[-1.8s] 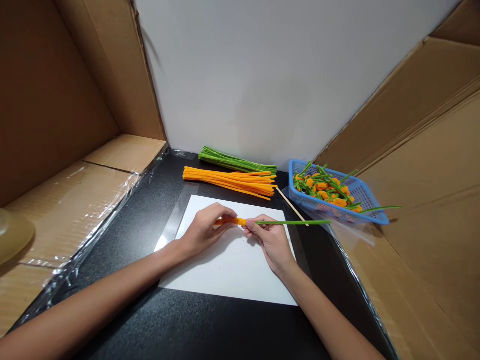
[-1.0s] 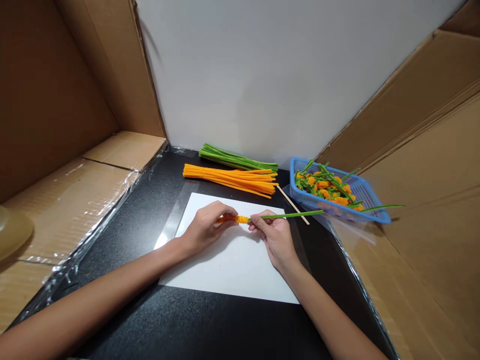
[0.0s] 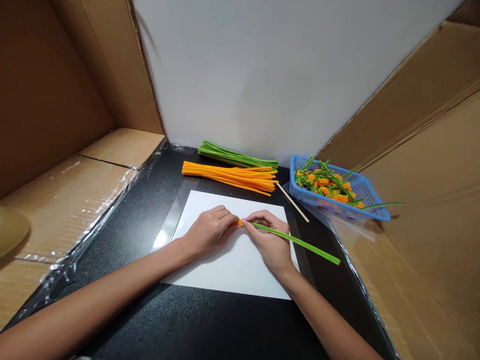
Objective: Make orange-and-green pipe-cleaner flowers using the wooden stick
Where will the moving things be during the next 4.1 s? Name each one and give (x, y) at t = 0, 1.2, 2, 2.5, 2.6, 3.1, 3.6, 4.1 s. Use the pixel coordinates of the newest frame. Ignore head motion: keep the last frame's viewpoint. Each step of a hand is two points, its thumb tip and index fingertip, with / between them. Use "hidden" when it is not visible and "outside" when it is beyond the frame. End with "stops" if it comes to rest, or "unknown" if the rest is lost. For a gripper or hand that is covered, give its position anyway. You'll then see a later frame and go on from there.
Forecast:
orange-and-green pipe-cleaner flower: (245, 223) (257, 204) (278, 217) (275, 223) (275, 223) (274, 213) (266, 215) (262, 220)
left hand: (236, 223)/(237, 226) (222, 205)/(222, 201) (237, 220)/(239, 220) (234, 227)/(235, 227) (233, 227)/(234, 227) (223, 209)/(220, 208) (237, 213)/(237, 211) (239, 223)/(238, 213)
right hand: (244, 220)/(247, 221) (271, 201)/(274, 203) (246, 220)/(245, 213) (240, 229)/(240, 222) (241, 228)/(241, 222) (256, 214)/(257, 209) (253, 214)/(250, 208) (247, 220)/(246, 214)

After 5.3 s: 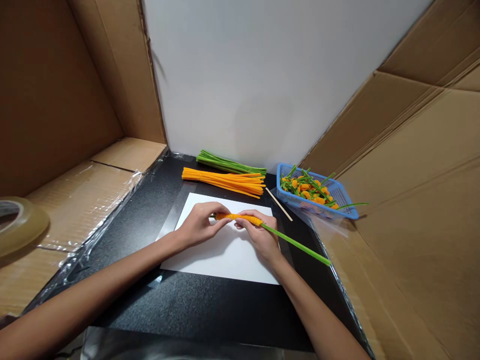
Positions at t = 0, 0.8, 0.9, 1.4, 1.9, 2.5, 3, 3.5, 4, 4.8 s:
orange-and-green pipe-cleaner flower: (247, 218) (237, 211) (237, 211) (237, 212) (238, 212) (237, 211) (228, 219) (230, 216) (235, 219) (224, 233)
left hand: (230, 219)/(230, 218) (229, 215)/(230, 216) (230, 216)/(229, 217) (225, 214)/(227, 217) (227, 215)/(226, 220) (229, 217)/(227, 216) (229, 221)/(231, 219) (228, 223)/(228, 213) (223, 204)/(221, 202) (222, 199)/(232, 228)
right hand: (237, 217)/(237, 217) (243, 210)/(242, 206) (242, 211)/(241, 205) (247, 208)/(243, 208) (248, 207)/(245, 207) (246, 208)/(244, 208) (235, 217)/(234, 219) (243, 211)/(244, 215) (249, 208)/(259, 196) (236, 225)/(223, 218)

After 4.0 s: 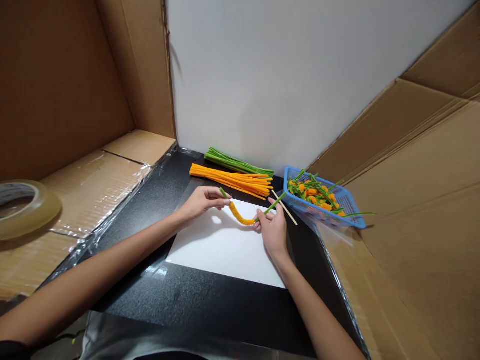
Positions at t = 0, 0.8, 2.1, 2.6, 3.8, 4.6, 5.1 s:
orange-and-green pipe-cleaner flower: (241, 219) (231, 231) (237, 224) (239, 223) (239, 228) (240, 222) (239, 222)
left hand: (232, 202)/(229, 201) (232, 197)/(239, 227) (238, 210)/(237, 205) (236, 213)/(240, 208) (236, 222)/(241, 218) (234, 218)/(240, 215) (234, 218)/(239, 215)
right hand: (257, 208)/(266, 198) (243, 225)/(230, 217) (260, 216)/(250, 209) (264, 220)/(248, 209) (258, 216)/(245, 213) (261, 217)/(248, 212) (253, 213)/(250, 214)

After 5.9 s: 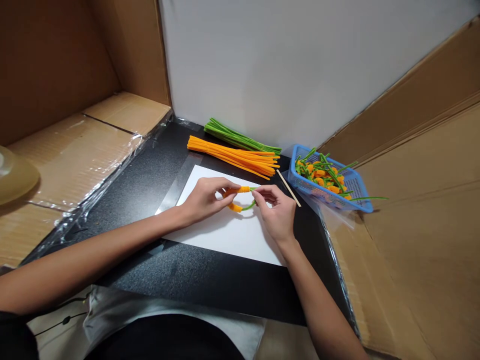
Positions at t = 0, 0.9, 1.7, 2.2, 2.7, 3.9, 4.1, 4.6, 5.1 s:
orange-and-green pipe-cleaner flower: (238, 200) (240, 200) (243, 192) (242, 196) (243, 184) (238, 194) (238, 194) (244, 195) (245, 196)
left hand: (235, 195)/(241, 192) (235, 195)/(242, 194) (235, 186)/(233, 188) (226, 181)/(219, 193) (214, 163)/(218, 167) (226, 189)/(219, 197) (226, 189)/(218, 196) (235, 193)/(231, 195) (235, 198)/(232, 200)
right hand: (255, 192)/(253, 192) (253, 195)/(246, 195) (253, 191)/(256, 192) (260, 188)/(258, 193) (267, 184)/(264, 192) (251, 198)/(243, 198) (253, 197)/(245, 197) (243, 196)/(239, 194) (244, 197)/(239, 193)

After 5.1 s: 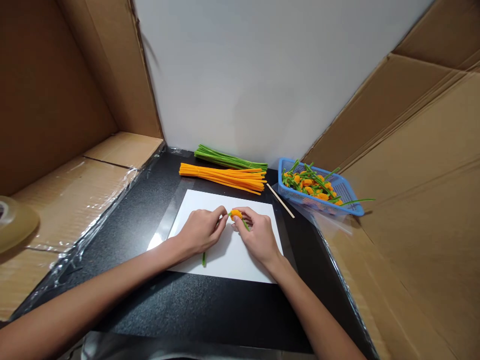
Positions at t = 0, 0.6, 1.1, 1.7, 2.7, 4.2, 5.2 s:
orange-and-green pipe-cleaner flower: (235, 215) (231, 216) (240, 223) (244, 223) (236, 218) stops
left hand: (226, 218)/(224, 220) (222, 222)/(221, 220) (230, 221)/(221, 226) (231, 222)/(222, 232) (228, 218)/(232, 213) (224, 219)/(232, 219) (229, 222)/(232, 225)
right hand: (233, 217)/(229, 213) (230, 215)/(228, 213) (233, 216)/(236, 218) (241, 214)/(237, 223) (235, 223)/(235, 208) stops

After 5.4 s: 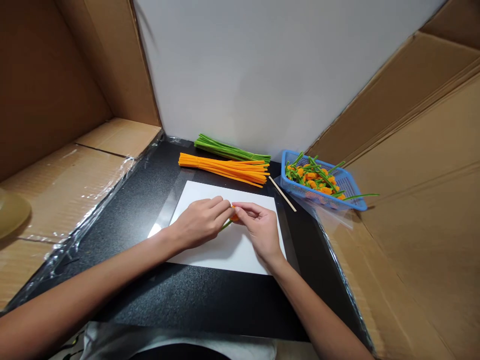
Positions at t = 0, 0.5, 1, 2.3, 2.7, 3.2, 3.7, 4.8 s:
orange-and-green pipe-cleaner flower: (234, 215) (234, 211) (233, 213) (247, 201) (229, 209) (233, 208) stops
left hand: (228, 212)/(230, 214) (229, 211)/(228, 214) (229, 211)/(229, 213) (230, 213)/(235, 196) (231, 214)/(232, 214) (231, 206)/(228, 206) (238, 217)/(234, 203) (236, 211)/(234, 206)
right hand: (235, 206)/(233, 203) (234, 208)/(232, 202) (234, 207)/(232, 201) (248, 197)/(249, 195) (230, 209)/(232, 207) (228, 214)/(228, 208) (233, 209)/(237, 206) (234, 206)/(235, 211)

